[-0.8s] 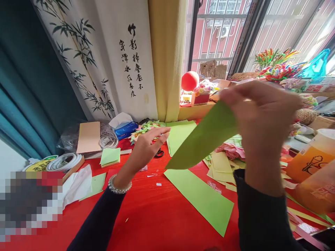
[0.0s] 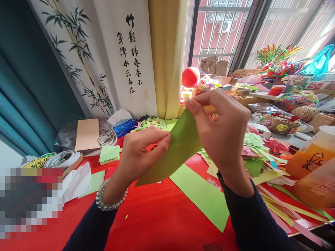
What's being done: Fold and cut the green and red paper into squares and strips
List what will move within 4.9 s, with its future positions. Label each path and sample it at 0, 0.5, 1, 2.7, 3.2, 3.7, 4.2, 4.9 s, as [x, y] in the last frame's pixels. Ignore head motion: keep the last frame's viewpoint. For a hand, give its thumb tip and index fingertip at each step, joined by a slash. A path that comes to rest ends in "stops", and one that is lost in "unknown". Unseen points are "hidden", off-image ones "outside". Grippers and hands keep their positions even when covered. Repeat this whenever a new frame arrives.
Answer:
creased green paper sheet: [175, 150] [238, 136] [212, 125] [195, 132] [166, 166] [162, 168] [207, 140] [166, 131]
left hand: [172, 138]/[176, 143] [185, 160]/[198, 169] [159, 130]/[166, 121] unknown

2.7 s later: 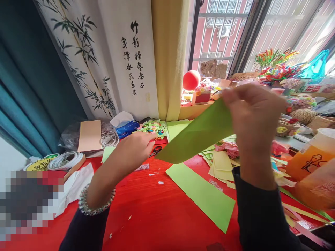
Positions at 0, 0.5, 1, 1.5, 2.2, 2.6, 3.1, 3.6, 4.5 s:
creased green paper sheet: [199, 134] [172, 167] [168, 168] [211, 141] [171, 133] [173, 146] [207, 133] [187, 160] [202, 135]
right hand: [225, 91]/[219, 97] [170, 120]/[171, 128] [178, 116]/[178, 122] [237, 90]/[235, 92] [172, 117]/[174, 123] [171, 118]/[170, 124] [226, 89]/[222, 93] [182, 116]/[186, 124] [217, 103]/[213, 108]

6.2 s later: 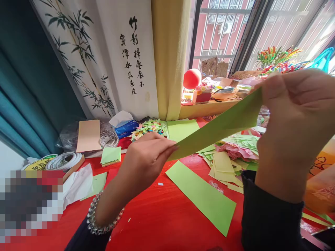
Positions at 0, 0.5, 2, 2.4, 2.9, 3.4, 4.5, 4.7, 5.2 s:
creased green paper sheet: [220, 127] [228, 139] [164, 183] [146, 187] [168, 194] [180, 222] [174, 238] stops
left hand: [176, 149]/[179, 150] [156, 144]/[166, 140] [169, 137]/[169, 133] [160, 133]/[162, 135] [131, 159]/[131, 161] [164, 180]/[164, 174] [164, 180]/[161, 180] stops

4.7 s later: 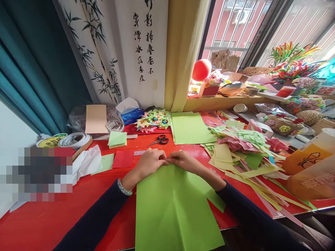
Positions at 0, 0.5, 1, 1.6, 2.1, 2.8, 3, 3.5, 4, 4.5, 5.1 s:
creased green paper sheet: [175, 208] [176, 208] [176, 204] [174, 200] [174, 198] [171, 186] [172, 187] [171, 185] [171, 185] [170, 184] [174, 186]
left hand: [169, 161]/[166, 162] [170, 161]/[166, 161] [162, 178]/[165, 165] [161, 180]/[164, 163] [162, 181]/[164, 164] [162, 175]/[161, 160] [163, 175]/[161, 160] [166, 181]/[164, 163] [167, 181]/[163, 164] [167, 190]/[164, 169] [168, 191]/[162, 171]
right hand: [167, 160]/[168, 164] [168, 159]/[168, 163] [172, 182]/[169, 163] [169, 173]/[165, 161] [169, 172]/[165, 161] [170, 163]/[167, 153] [170, 163]/[167, 153] [172, 173]/[168, 160] [172, 173]/[169, 160] [175, 182]/[170, 167] unknown

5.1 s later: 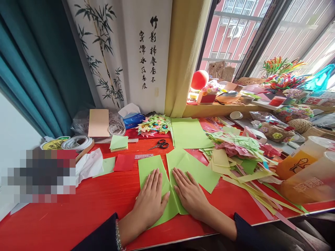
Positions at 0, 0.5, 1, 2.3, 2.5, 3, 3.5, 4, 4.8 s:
creased green paper sheet: [174, 190] [191, 185] [181, 197] [198, 194] [196, 192] [193, 188] [186, 189] [177, 186] [178, 187]
torn green paper half: hidden [153, 192] [150, 202] [178, 198] [182, 200] [182, 200] [171, 201] [162, 195] [165, 197]
left hand: [169, 194]/[163, 174] [164, 199]/[160, 177] [151, 177]/[158, 168] [168, 168]/[181, 174] [162, 166]/[174, 166] [166, 161]/[165, 161] [166, 158]/[168, 154] [162, 163]/[160, 165] [164, 164]/[162, 167]

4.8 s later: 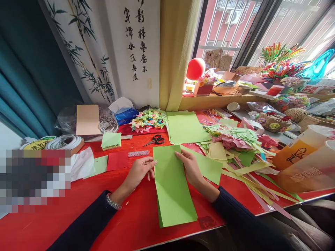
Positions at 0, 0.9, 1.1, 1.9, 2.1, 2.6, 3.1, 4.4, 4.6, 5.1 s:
creased green paper sheet: [174, 185] [176, 164] [175, 161] [232, 167] [236, 179] [178, 184] [193, 189] [177, 183] [177, 184] [191, 187]
torn green paper half: [160, 195] [175, 165] [174, 162] [219, 178] [225, 196] [172, 196] hidden hidden hidden hidden
smooth green paper rectangle: [204, 165] [204, 165] [204, 165] [195, 161] [177, 156] [157, 143] [175, 185] [177, 180] [177, 180] [174, 181]
left hand: [158, 161]/[157, 164] [166, 173]/[162, 178] [165, 171]/[161, 175] [176, 152]/[172, 150] [164, 136]/[163, 138] [147, 141]/[146, 142] [156, 157]/[153, 151] [154, 154]/[155, 144] stops
right hand: [177, 152]/[173, 152] [189, 142]/[186, 141] [187, 143]/[184, 142] [236, 144]/[233, 143] [229, 150]/[225, 150] [176, 159]/[172, 159] [175, 157]/[172, 157] stops

